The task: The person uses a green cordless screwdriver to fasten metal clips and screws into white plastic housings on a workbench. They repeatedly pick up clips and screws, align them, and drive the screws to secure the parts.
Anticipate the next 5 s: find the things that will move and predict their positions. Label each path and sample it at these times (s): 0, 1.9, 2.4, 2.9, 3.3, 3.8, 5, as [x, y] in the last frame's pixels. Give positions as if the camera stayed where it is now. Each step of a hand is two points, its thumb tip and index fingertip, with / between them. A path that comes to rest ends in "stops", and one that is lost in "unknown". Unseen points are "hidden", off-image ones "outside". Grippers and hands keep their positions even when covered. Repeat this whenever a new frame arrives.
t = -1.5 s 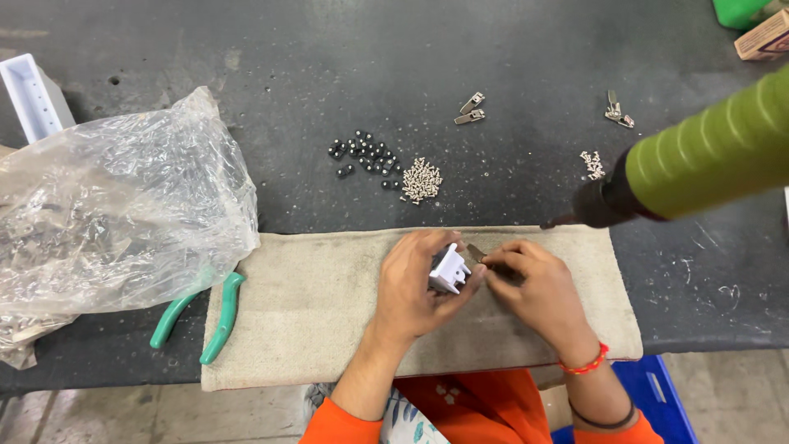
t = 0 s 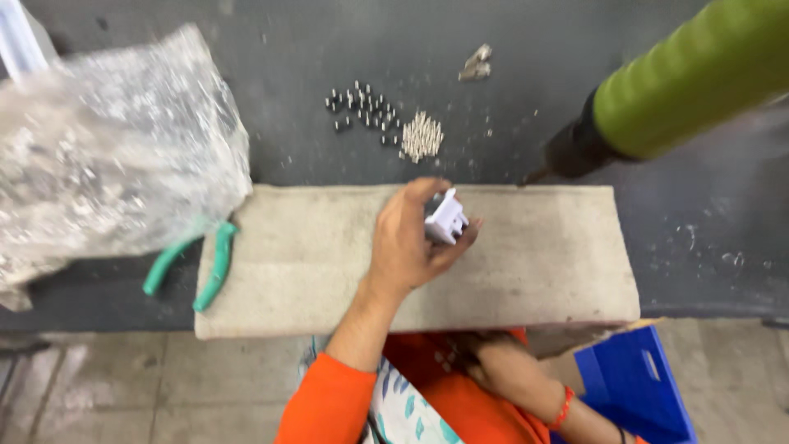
white plastic housing: [446, 217] [449, 208] [445, 211] [456, 221] [438, 235] [427, 237] [433, 244]
metal clip: hidden hidden hidden hidden [501, 297] [444, 239] [444, 252]
left hand: [476, 222]/[440, 183] [480, 217]/[443, 184] [479, 219]/[447, 183] [487, 227]/[453, 194] [473, 242]/[442, 201] [450, 256]/[428, 202] [471, 252]/[446, 205]

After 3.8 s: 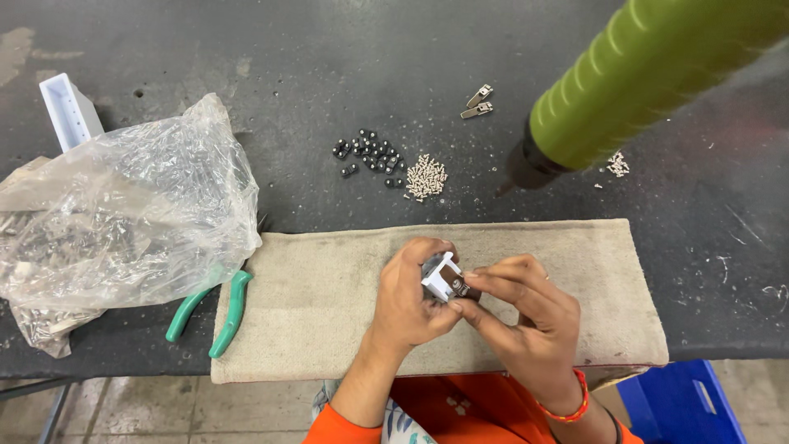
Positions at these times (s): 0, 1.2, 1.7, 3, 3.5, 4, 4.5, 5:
white plastic housing: [440, 277] [444, 289] [452, 290] [461, 294] [461, 297] [467, 292] [469, 284] [459, 286]
metal clip: [456, 282] [441, 289] [411, 288] [394, 277] [361, 272] [380, 278] [393, 276] [510, 248]
left hand: [465, 296]/[439, 244] [484, 295]/[455, 250] [494, 298]/[457, 251] [506, 300]/[468, 253] [506, 311]/[470, 255] [512, 303]/[470, 249] [506, 297]/[470, 239] [504, 292]/[460, 238]
right hand: [455, 310]/[470, 276] [521, 239]/[522, 228] [492, 163]/[488, 154] [495, 202]/[496, 190] [498, 316]/[481, 293] [498, 295]/[499, 280] [492, 312]/[498, 276] [557, 255]/[532, 254]

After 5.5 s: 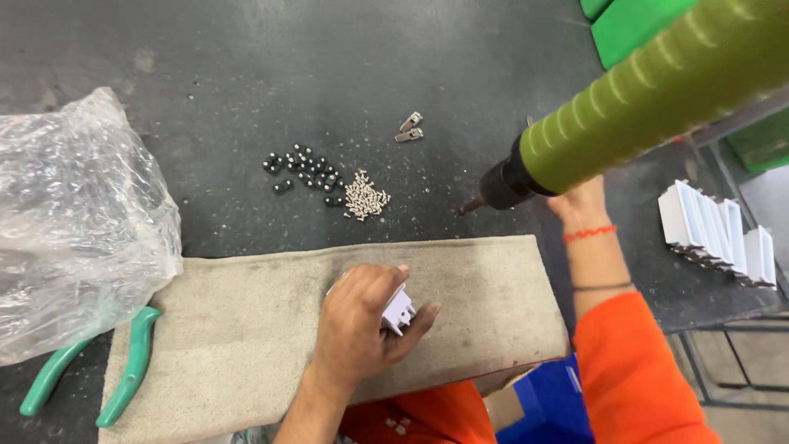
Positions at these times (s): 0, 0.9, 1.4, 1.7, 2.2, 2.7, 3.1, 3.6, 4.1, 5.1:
white plastic housing: [396, 310] [396, 310] [395, 310] [393, 312] [391, 311] [394, 312] [368, 287] [405, 295] stops
metal clip: [501, 225] [561, 155] stops
metal clip: [409, 134] [409, 134] [415, 172] [424, 181] [424, 190] [433, 196] [433, 196] hidden hidden [481, 327]
metal clip: [411, 121] [411, 121] [410, 159] [421, 161] stops
metal clip: [526, 130] [526, 130] [526, 130] [526, 130] [526, 130] [519, 169] [514, 202] [507, 246] [511, 307] [543, 335]
left hand: [436, 308]/[401, 267] [440, 307]/[406, 269] [443, 306]/[408, 270] [440, 305]/[405, 269] [436, 306]/[401, 269] [430, 308]/[397, 271] [437, 308]/[440, 265] [405, 205]/[415, 184] [393, 205]/[398, 189] [459, 306]/[459, 307]
right hand: [571, 134]/[557, 124] [428, 134]/[414, 115] [428, 179]/[429, 165] [433, 189]/[438, 180] [434, 195]/[436, 189] [476, 177]/[477, 164] [514, 135]/[514, 124] [500, 258]/[492, 240] [489, 335]/[496, 306] [517, 346]/[540, 349]

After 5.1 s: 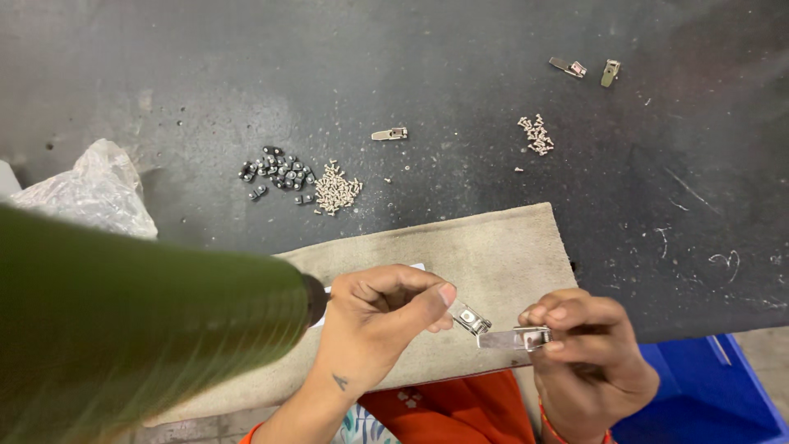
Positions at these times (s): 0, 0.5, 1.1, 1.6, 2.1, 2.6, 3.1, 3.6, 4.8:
metal clip: [469, 318] [454, 327] [458, 321] [459, 314] [459, 289] [466, 293] [476, 274] [467, 275] [424, 337]
metal clip: [515, 338] [518, 327] [508, 324] [513, 320] [510, 303] [511, 293] [522, 283] [523, 278] [612, 95]
left hand: [442, 295]/[447, 295] [435, 298]/[438, 298] [435, 295]/[436, 296] [436, 286]/[434, 294] [434, 258]/[422, 280] [441, 260]/[425, 285] [452, 245]/[446, 266] [443, 245]/[440, 264] [402, 325]/[391, 348]
right hand: [530, 337]/[549, 343] [533, 347]/[540, 333] [536, 353]/[531, 330] [543, 347]/[535, 325] [541, 327]/[534, 311] [551, 305]/[531, 296] [561, 295]/[541, 287] [564, 289]/[546, 285] [453, 361]/[454, 332]

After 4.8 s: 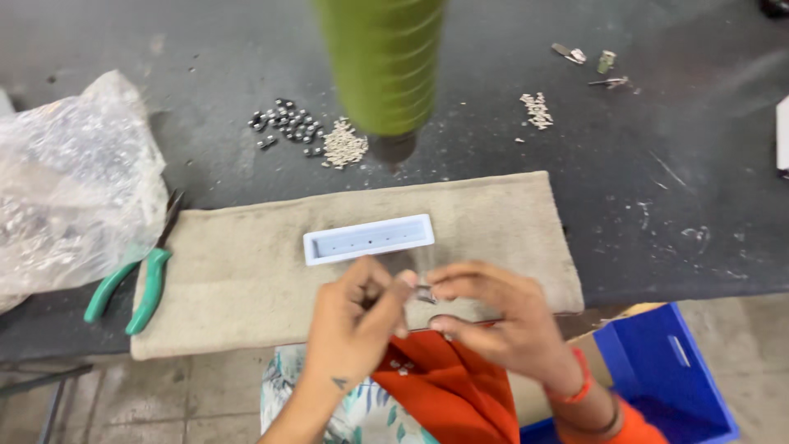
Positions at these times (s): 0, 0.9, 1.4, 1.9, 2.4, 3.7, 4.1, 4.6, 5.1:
white plastic housing: [369, 239] [329, 263] [332, 264] [332, 270] [315, 278] [299, 285] [307, 282] [313, 282] [319, 290]
metal clip: [423, 292] [447, 257] [423, 254] [386, 271] [380, 279] [369, 301] [381, 293] [391, 292] [400, 299]
left hand: [402, 280]/[390, 303] [356, 274]/[355, 219] [402, 280]/[385, 227] [401, 286]/[375, 230] [388, 301]/[377, 238] [407, 294]/[363, 253] [420, 291]/[374, 249] [428, 289]/[385, 245] [437, 298]/[393, 244]
right hand: [448, 317]/[452, 288] [456, 279]/[457, 265] [428, 282]/[433, 266] [392, 299]/[398, 260] [381, 308]/[392, 280] [447, 240]/[446, 226] [432, 142]/[424, 135] [428, 154]/[425, 146] [439, 308]/[398, 276]

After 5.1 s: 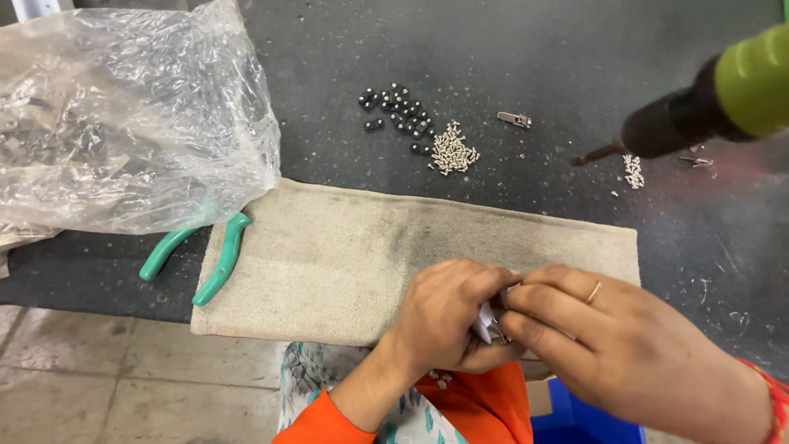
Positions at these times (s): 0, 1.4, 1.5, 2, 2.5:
white plastic housing: [486, 323] [493, 298] [496, 295] [502, 299] [506, 301]
green electric screwdriver: [734, 92] [761, 175] [758, 242] [731, 342] [722, 334]
metal clip: [496, 329] [503, 304] [506, 300] [512, 304] [516, 305]
left hand: [527, 335]/[509, 274] [535, 310]/[512, 255] [535, 306]/[511, 251] [540, 314]/[513, 256] [545, 314]/[520, 258]
right hand: [542, 349]/[513, 310] [726, 186]/[738, 199] [773, 246]/[777, 270] outside outside

